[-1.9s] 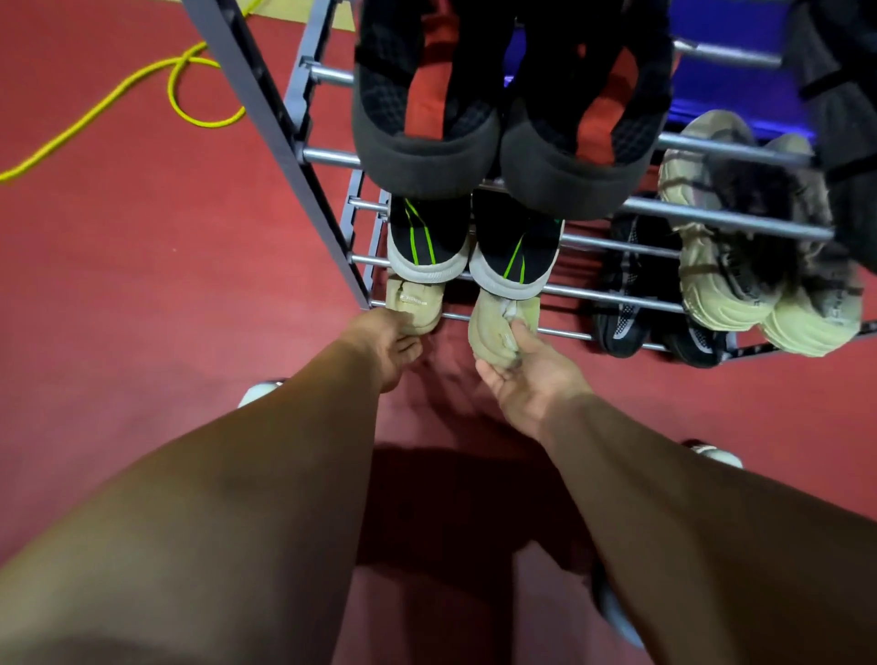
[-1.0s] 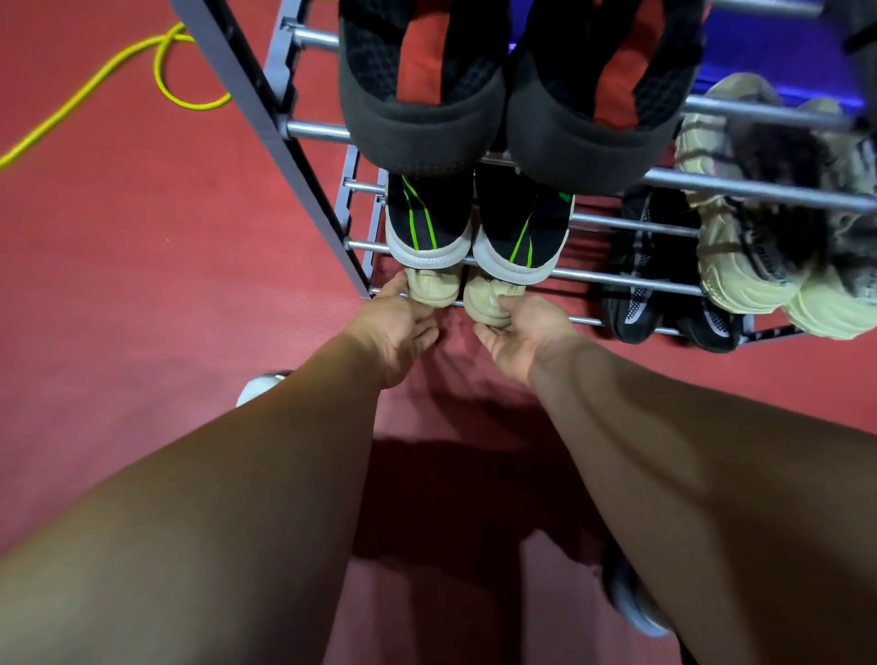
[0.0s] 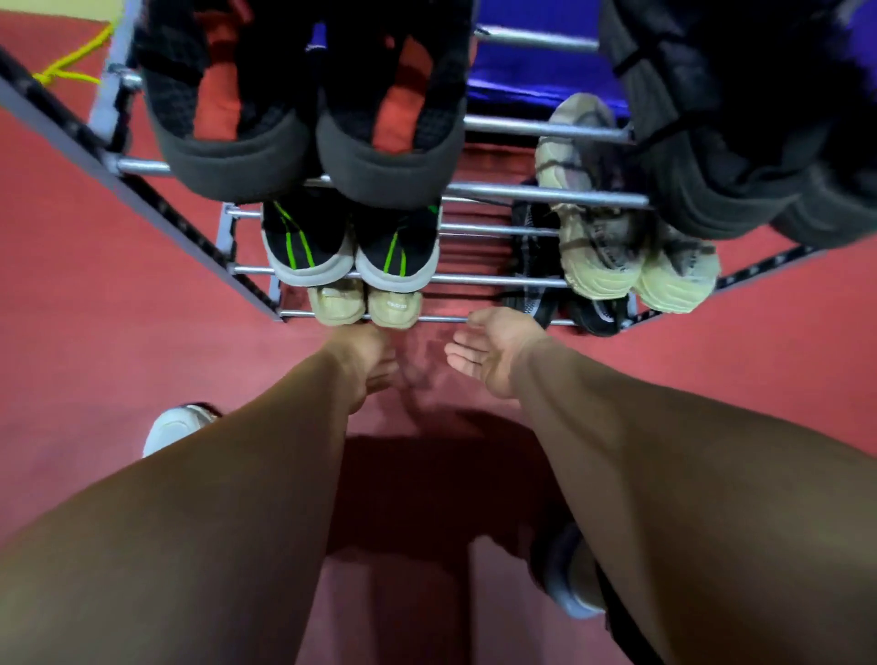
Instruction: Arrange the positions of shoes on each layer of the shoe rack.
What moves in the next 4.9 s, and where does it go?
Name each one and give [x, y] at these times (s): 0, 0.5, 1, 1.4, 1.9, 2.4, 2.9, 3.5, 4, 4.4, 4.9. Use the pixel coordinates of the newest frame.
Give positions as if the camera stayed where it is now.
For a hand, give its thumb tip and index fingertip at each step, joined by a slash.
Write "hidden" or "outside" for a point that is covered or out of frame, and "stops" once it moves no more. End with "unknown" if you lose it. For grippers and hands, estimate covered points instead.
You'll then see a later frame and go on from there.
black shoe with white mesh pattern: [532, 263] [532, 263] [527, 279] [499, 351] [508, 460] [606, 409] [598, 402] [666, 406] [599, 422] [561, 364] [531, 302]
left hand: [389, 337]/[399, 339] [529, 328]/[523, 324] [523, 325]/[527, 311] [457, 403]/[472, 395] [396, 474]/[448, 447] [465, 461]/[543, 412] [481, 379]/[506, 349] [639, 433]/[643, 426] [604, 423]/[596, 436] [560, 441]/[571, 414] [527, 354]/[533, 340]
right hand: [470, 322]/[460, 323] [587, 343]/[570, 346] [593, 352]/[579, 355] [606, 390]/[598, 400] [867, 347]/[864, 379] outside/[789, 405] [830, 445]/[777, 503] [852, 393]/outside [641, 436]/[670, 468] [581, 427]/[559, 430] [567, 342]/[553, 351]

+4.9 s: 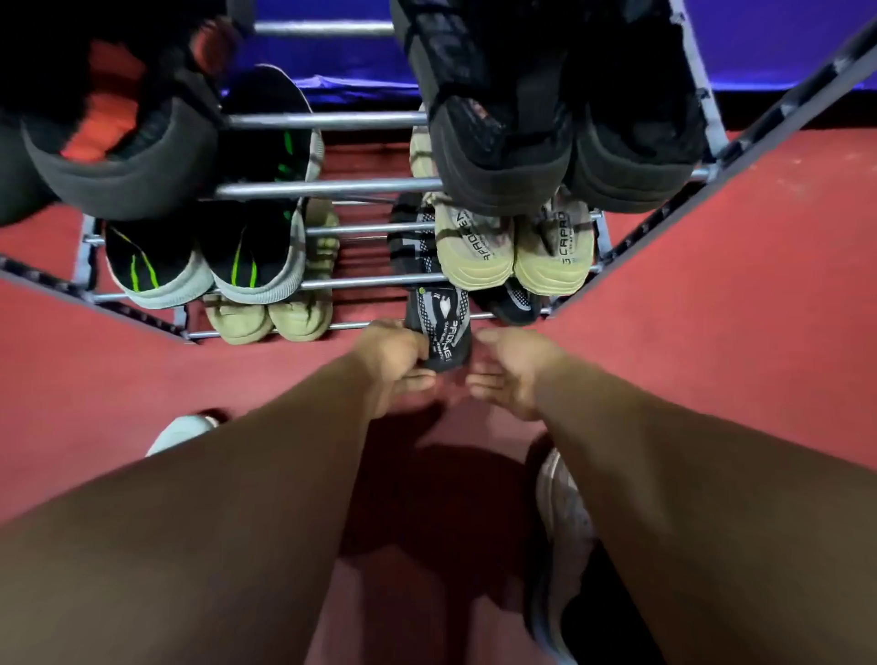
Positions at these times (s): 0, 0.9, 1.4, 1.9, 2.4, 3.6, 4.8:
black shoe with white mesh pattern: [432, 299] [438, 296] [458, 299] [460, 300] [458, 300] hidden hidden
black shoe with white mesh pattern: [507, 300] [508, 296] [527, 309] [528, 314] [530, 315] [630, 394] [696, 491]
left hand: [426, 354]/[431, 338] [429, 343]/[435, 327] [447, 319]/[451, 310] [446, 313]/[457, 307] [448, 312]/[450, 306] [477, 253]/[468, 306] [714, 598]/[700, 615]
right hand: [470, 337]/[460, 348] [509, 303]/[499, 303] [518, 354]/[523, 331] [522, 359]/[528, 340] [528, 362]/[531, 345] outside/[848, 330] [821, 325]/[775, 318]

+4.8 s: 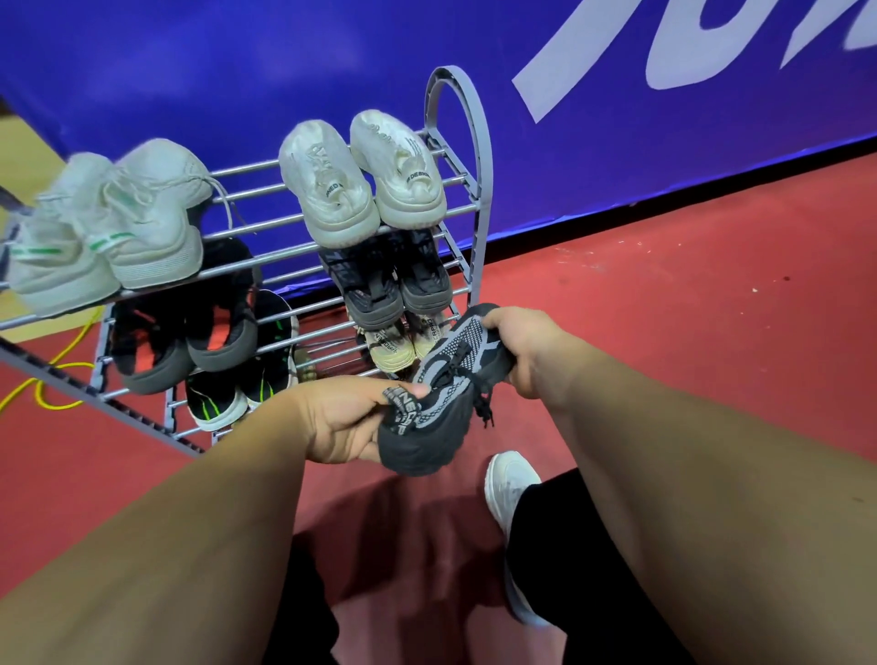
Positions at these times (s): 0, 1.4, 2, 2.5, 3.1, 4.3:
black shoe with white mesh pattern: [445, 389] [447, 396] [431, 376] stops
left hand: [429, 400]/[441, 417] [437, 391]/[443, 411] [399, 394]/[398, 399] [402, 390]/[401, 394] [402, 395]/[394, 386] [398, 393]/[392, 386]
right hand: [479, 330]/[473, 333] [460, 423]/[459, 426] [435, 376]/[441, 373] [440, 377]/[442, 376] [436, 381]/[439, 386] [441, 376]/[437, 383]

